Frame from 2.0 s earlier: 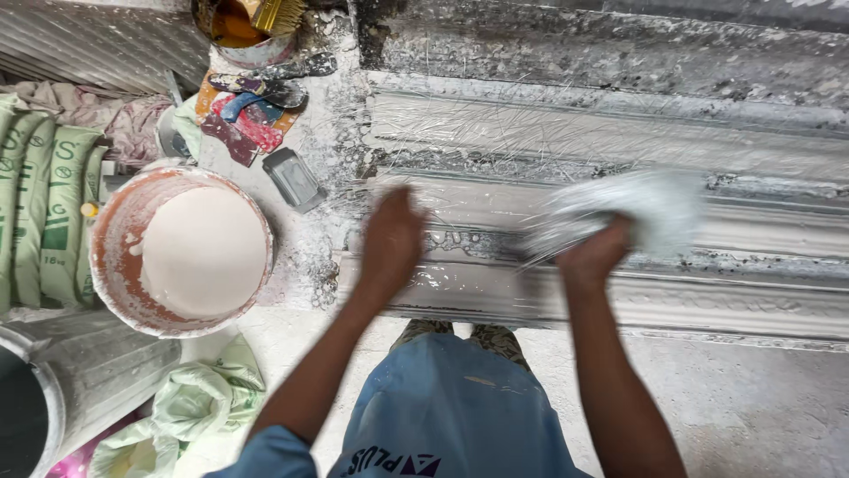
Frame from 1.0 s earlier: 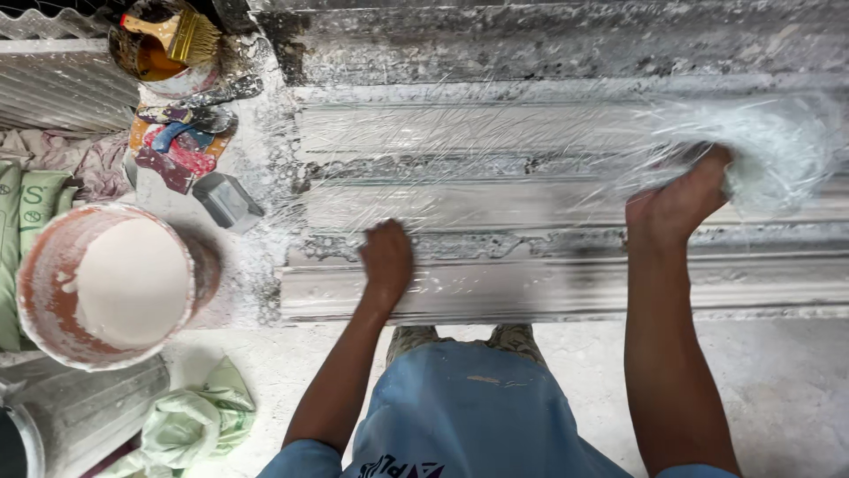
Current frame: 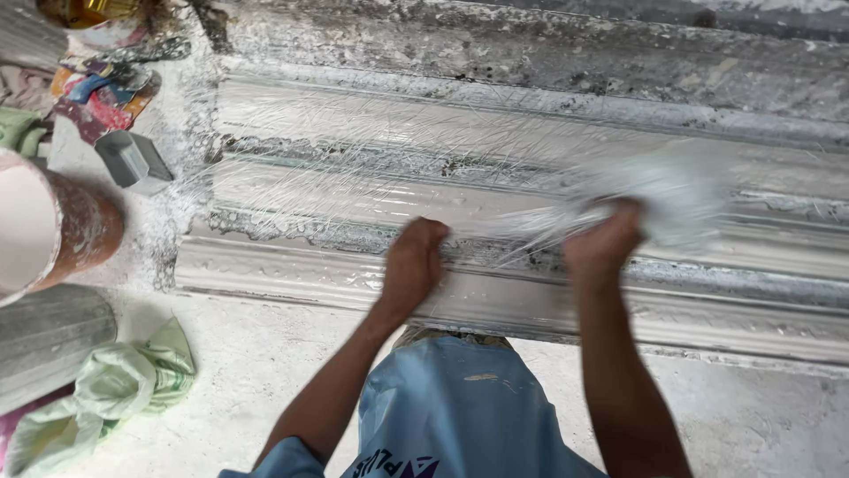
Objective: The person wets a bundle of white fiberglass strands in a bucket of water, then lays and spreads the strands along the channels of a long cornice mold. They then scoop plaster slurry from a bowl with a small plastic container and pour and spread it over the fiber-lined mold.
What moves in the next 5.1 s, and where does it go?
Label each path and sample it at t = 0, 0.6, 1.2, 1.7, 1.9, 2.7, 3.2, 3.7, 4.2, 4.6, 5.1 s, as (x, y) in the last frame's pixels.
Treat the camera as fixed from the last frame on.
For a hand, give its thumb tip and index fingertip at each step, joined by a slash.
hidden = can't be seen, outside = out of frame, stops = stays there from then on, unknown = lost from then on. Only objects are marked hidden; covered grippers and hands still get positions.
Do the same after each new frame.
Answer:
bundle of white fiberglass strands: (643, 193) (725, 217) (792, 252) (680, 263) outside (803, 245) outside outside outside outside outside
left hand: (436, 241)/(442, 232) (444, 229)/(449, 228) (482, 241)/(479, 241) (532, 261)/(534, 263) (509, 236)/(503, 228) (617, 262)/(601, 240) (565, 234)/(560, 236) (665, 265)/(660, 264) (736, 294)/(744, 289) (731, 265)/(714, 245) (703, 245)/(675, 246)
right hand: (638, 200)/(615, 200) (698, 216)/(680, 219) (761, 253)/(729, 238) (688, 257)/(660, 249) outside/(825, 236) (782, 241)/(759, 225) outside outside outside/(829, 224) outside outside

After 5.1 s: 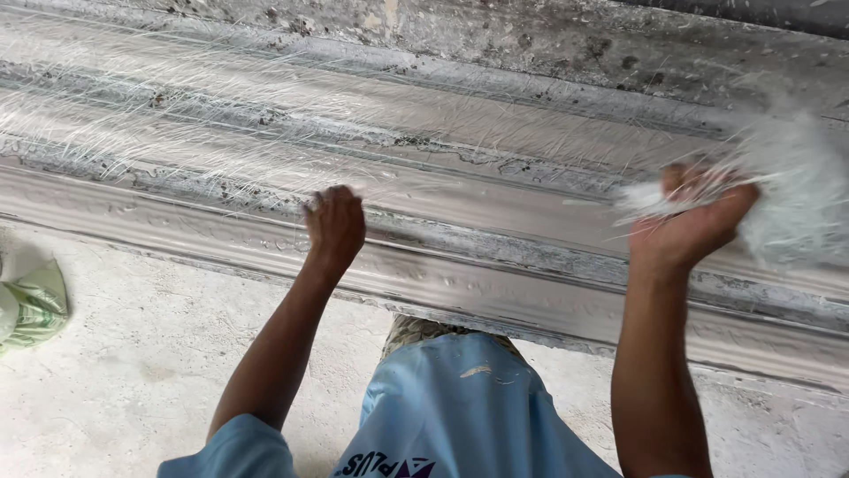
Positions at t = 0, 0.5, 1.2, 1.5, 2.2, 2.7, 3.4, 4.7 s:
bundle of white fiberglass strands: (769, 189) (780, 179) (833, 182) (579, 220) (642, 240) (696, 283) (742, 266) outside
left hand: (371, 186)/(355, 187) (392, 201)/(392, 203) (407, 204)/(399, 198) (511, 240)/(511, 244) (522, 258)/(520, 259) (549, 264)/(546, 242) (655, 285)/(649, 274) (701, 272)/(683, 249)
right hand: (734, 187)/(703, 175) (735, 182)/(710, 176) (782, 179)/(752, 183) (571, 215)/(552, 214) (639, 227)/(626, 219) (709, 269)/(675, 257) (740, 256)/(710, 256) outside

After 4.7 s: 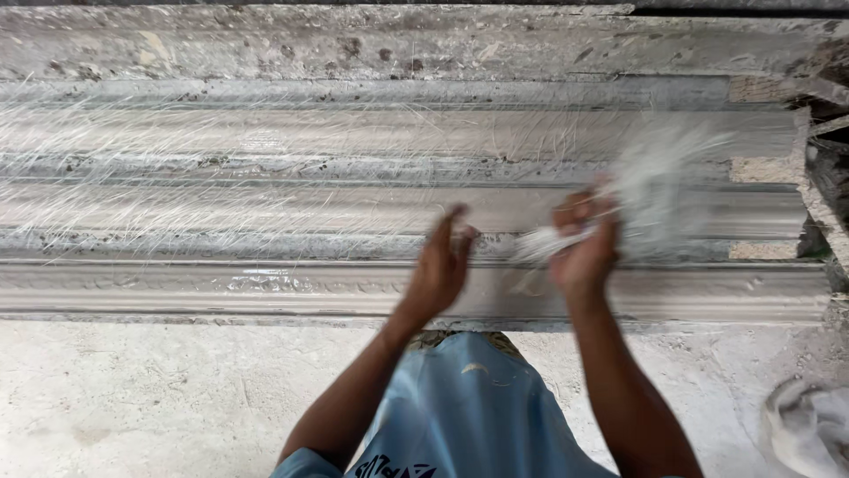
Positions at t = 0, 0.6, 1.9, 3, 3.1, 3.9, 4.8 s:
bundle of white fiberglass strands: (637, 193) (680, 198) (747, 193) outside outside outside outside
left hand: (463, 233)/(457, 215) (484, 234)/(474, 216) (591, 236)/(575, 218) (513, 215)/(499, 205) (551, 215)/(534, 198) (635, 210)/(622, 215) (757, 209)/(742, 212)
right hand: (614, 196)/(602, 184) (659, 196)/(639, 177) (750, 182)/(725, 184) outside outside/(825, 159) outside outside

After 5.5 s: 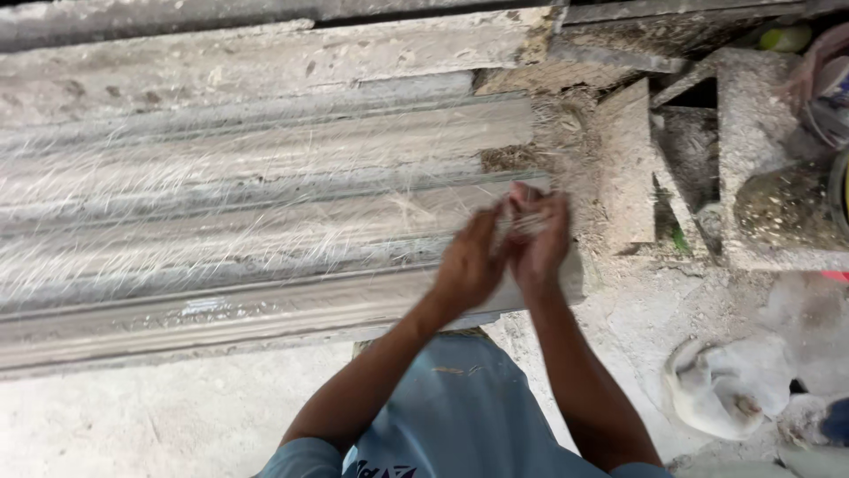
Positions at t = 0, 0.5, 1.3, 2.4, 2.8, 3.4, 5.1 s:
bundle of white fiberglass strands: (528, 216) (667, 172) (77, 170) hidden hidden hidden hidden
left hand: (495, 231)/(490, 210) (369, 222)/(370, 216) (152, 364)/(133, 350) outside outside outside outside
right hand: (573, 196)/(550, 204) (715, 134)/(676, 153) (48, 158)/(104, 177) outside outside outside outside

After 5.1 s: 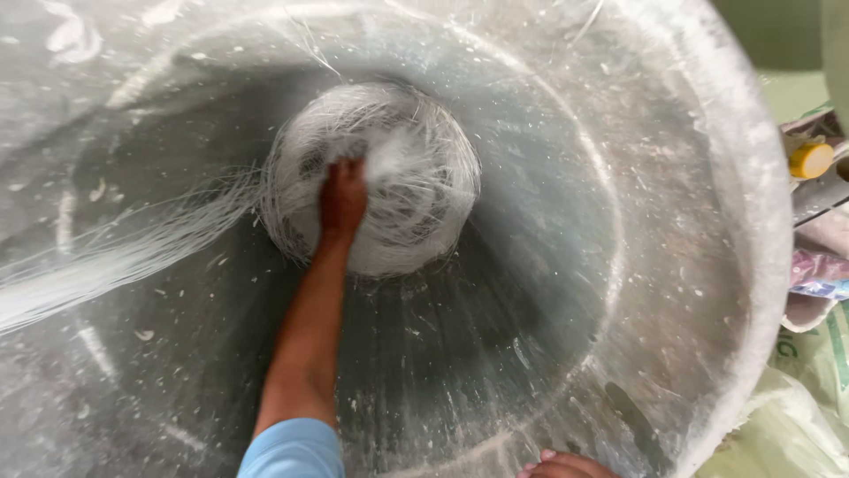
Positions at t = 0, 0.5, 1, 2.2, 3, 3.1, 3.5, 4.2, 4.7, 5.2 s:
bundle of white fiberglass strands: (385, 162) (416, 164) (447, 168) hidden outside outside outside outside outside outside
left hand: (358, 167)/(364, 145) (456, 174)/(380, 156) (431, 171)/(424, 161) unknown

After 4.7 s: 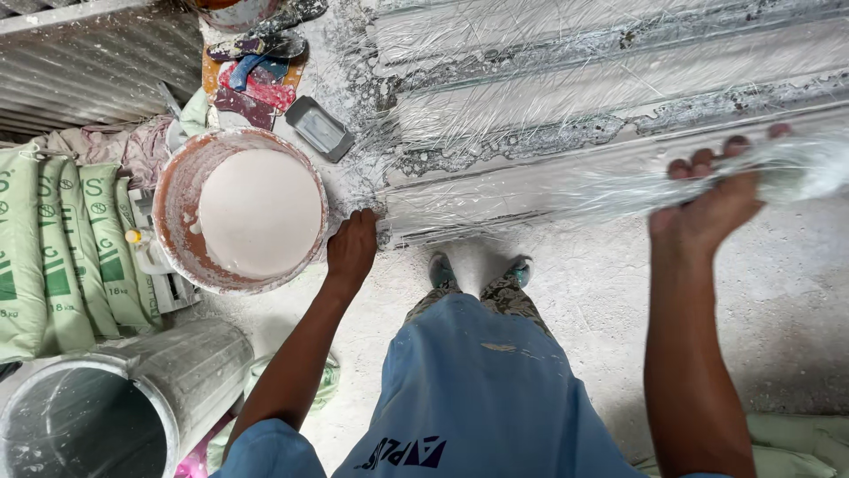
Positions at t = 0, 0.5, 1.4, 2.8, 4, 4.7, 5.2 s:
bundle of white fiberglass strands: (736, 173) (636, 154) (736, 145) (848, 155) outside outside outside
left hand: (375, 220)/(369, 223) (367, 217)/(363, 209) (533, 211)/(508, 187) (700, 220)/(700, 206) (824, 189)/(829, 182) (788, 167)/(773, 161) (829, 159)/(836, 152)
right hand: (757, 154)/(768, 133) (630, 132)/(649, 105) (737, 115)/(740, 102) outside/(843, 123) outside outside outside

